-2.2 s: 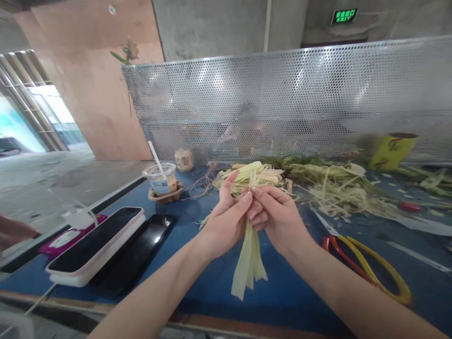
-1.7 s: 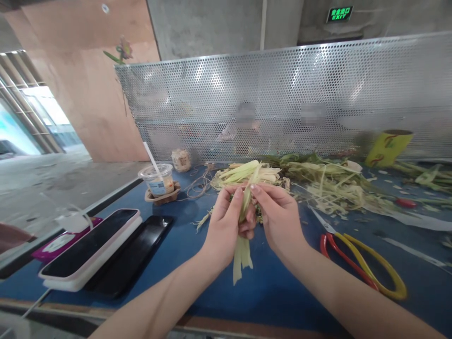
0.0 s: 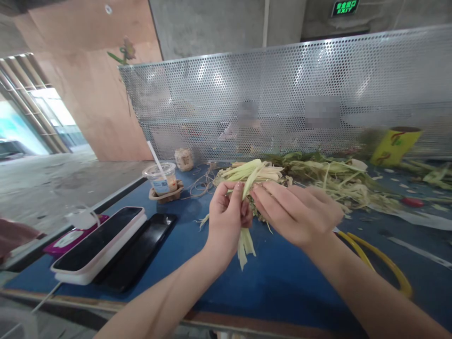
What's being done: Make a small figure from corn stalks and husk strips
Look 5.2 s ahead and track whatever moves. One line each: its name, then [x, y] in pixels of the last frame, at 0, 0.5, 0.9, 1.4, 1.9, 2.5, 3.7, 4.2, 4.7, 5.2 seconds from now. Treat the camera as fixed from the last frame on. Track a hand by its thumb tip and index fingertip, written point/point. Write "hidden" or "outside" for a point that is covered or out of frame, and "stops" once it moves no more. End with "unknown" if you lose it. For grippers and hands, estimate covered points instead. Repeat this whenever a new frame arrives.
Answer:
pale green corn husk strip bundle: [246, 231] [246, 235] [253, 188] [253, 187] [252, 189] [253, 193] [258, 194] [259, 199] [260, 195] [239, 239]
left hand: [245, 181]/[241, 194] [253, 185]/[249, 195] [253, 189]/[254, 192] [252, 196]/[259, 192] [252, 197]/[258, 191] [257, 197]/[260, 198] [258, 199]/[259, 205] [260, 200]/[262, 204] [258, 200]/[262, 203] [257, 190]/[256, 196]
right hand: [259, 201]/[254, 194] [264, 206]/[249, 206] [263, 186]/[255, 180] [264, 188]/[253, 185] [261, 193]/[251, 188] [262, 191]/[255, 193] [266, 193]/[263, 198] [266, 196]/[262, 203] [269, 197]/[268, 203] [264, 190]/[260, 188]

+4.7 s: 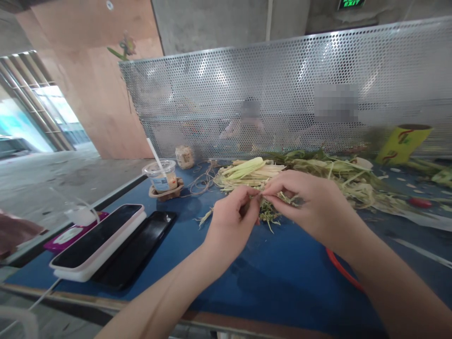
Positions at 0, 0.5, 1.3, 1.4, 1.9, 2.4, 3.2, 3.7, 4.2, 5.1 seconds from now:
pale green corn husk strip bundle: [260, 194] [238, 239] [237, 228] [238, 229] [241, 235] [253, 188] [258, 190] [257, 194] [259, 195] [261, 196]
left hand: [259, 199]/[262, 202] [258, 189]/[256, 195] [246, 178]/[243, 186] [246, 177]/[242, 186] [251, 181]/[247, 189] [251, 193]/[255, 195] [257, 193]/[263, 200] [255, 198]/[265, 202] [256, 201]/[264, 201] [256, 201]/[261, 199]
right hand: [269, 196]/[269, 203] [265, 188]/[260, 187] [267, 190]/[273, 177] [266, 189]/[272, 180] [266, 194]/[257, 198] [264, 187]/[253, 183] [263, 188]/[255, 189] [265, 193]/[260, 193] [265, 195]/[262, 192] [271, 196]/[275, 202]

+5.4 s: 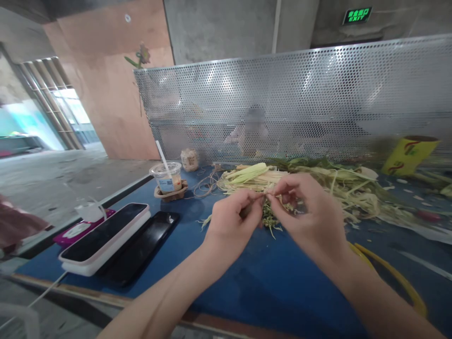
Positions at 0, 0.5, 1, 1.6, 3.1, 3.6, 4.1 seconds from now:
pale green corn husk strip bundle: [266, 197] [235, 247] [254, 204] [238, 232] [255, 220] [260, 224] [264, 227]
left hand: [260, 204]/[266, 205] [262, 191]/[265, 205] [257, 187]/[254, 201] [250, 180]/[244, 196] [252, 195]/[253, 203] [253, 192]/[248, 203] [259, 194]/[255, 205]
right hand: [276, 197]/[274, 195] [276, 209]/[272, 215] [264, 220]/[261, 214] [277, 210]/[269, 217] [265, 193]/[267, 203] [266, 193]/[269, 200] [270, 197]/[261, 198]

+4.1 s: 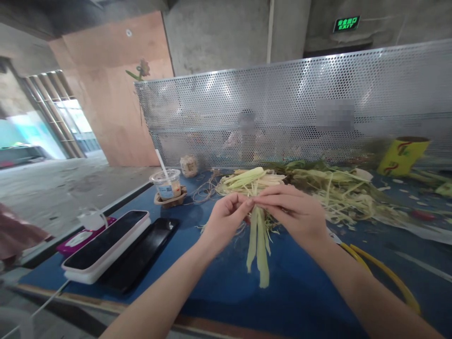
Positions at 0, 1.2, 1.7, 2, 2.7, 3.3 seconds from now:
pale green corn husk strip bundle: [258, 231] [260, 239] [277, 267] [271, 275] [261, 246] [255, 250]
left hand: [254, 199]/[250, 210] [250, 217]/[257, 216] [255, 236]/[260, 232] [254, 231]/[252, 227] [249, 206]/[238, 187] [252, 206]/[232, 174]
right hand: [263, 202]/[254, 203] [255, 208]/[262, 198] [259, 230]/[263, 213] [259, 237]/[265, 221] [254, 209]/[251, 203] [251, 213]/[246, 202]

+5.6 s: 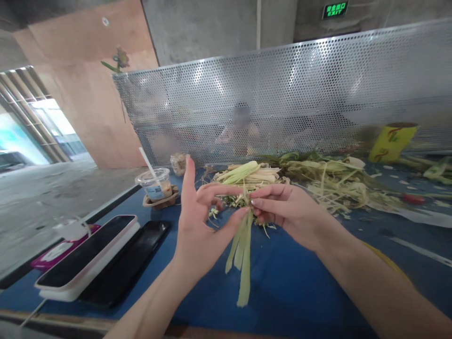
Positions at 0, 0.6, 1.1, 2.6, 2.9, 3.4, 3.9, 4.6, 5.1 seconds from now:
pale green corn husk strip bundle: [244, 235] [239, 229] [245, 224] [244, 241] [244, 241] [230, 247] [249, 235] [264, 244] [266, 251]
right hand: [252, 201]/[252, 198] [253, 204]/[251, 203] [258, 202]/[249, 202] [269, 235]/[256, 232] [266, 225]/[255, 218] [258, 214]/[256, 223] [259, 206]/[257, 212] [253, 207]/[264, 214] [251, 207]/[265, 215]

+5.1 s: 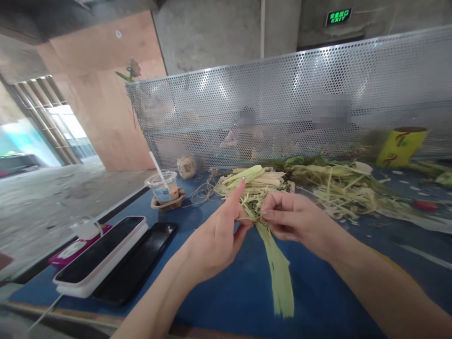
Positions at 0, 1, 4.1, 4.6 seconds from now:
pale green corn husk strip bundle: [274, 252] [266, 237] [286, 256] [293, 253]
left hand: [244, 224]/[247, 178] [247, 209]/[234, 171] [298, 198]/[297, 214] [293, 196]/[298, 214]
right hand: [259, 210]/[272, 218] [259, 216]/[256, 216] unknown

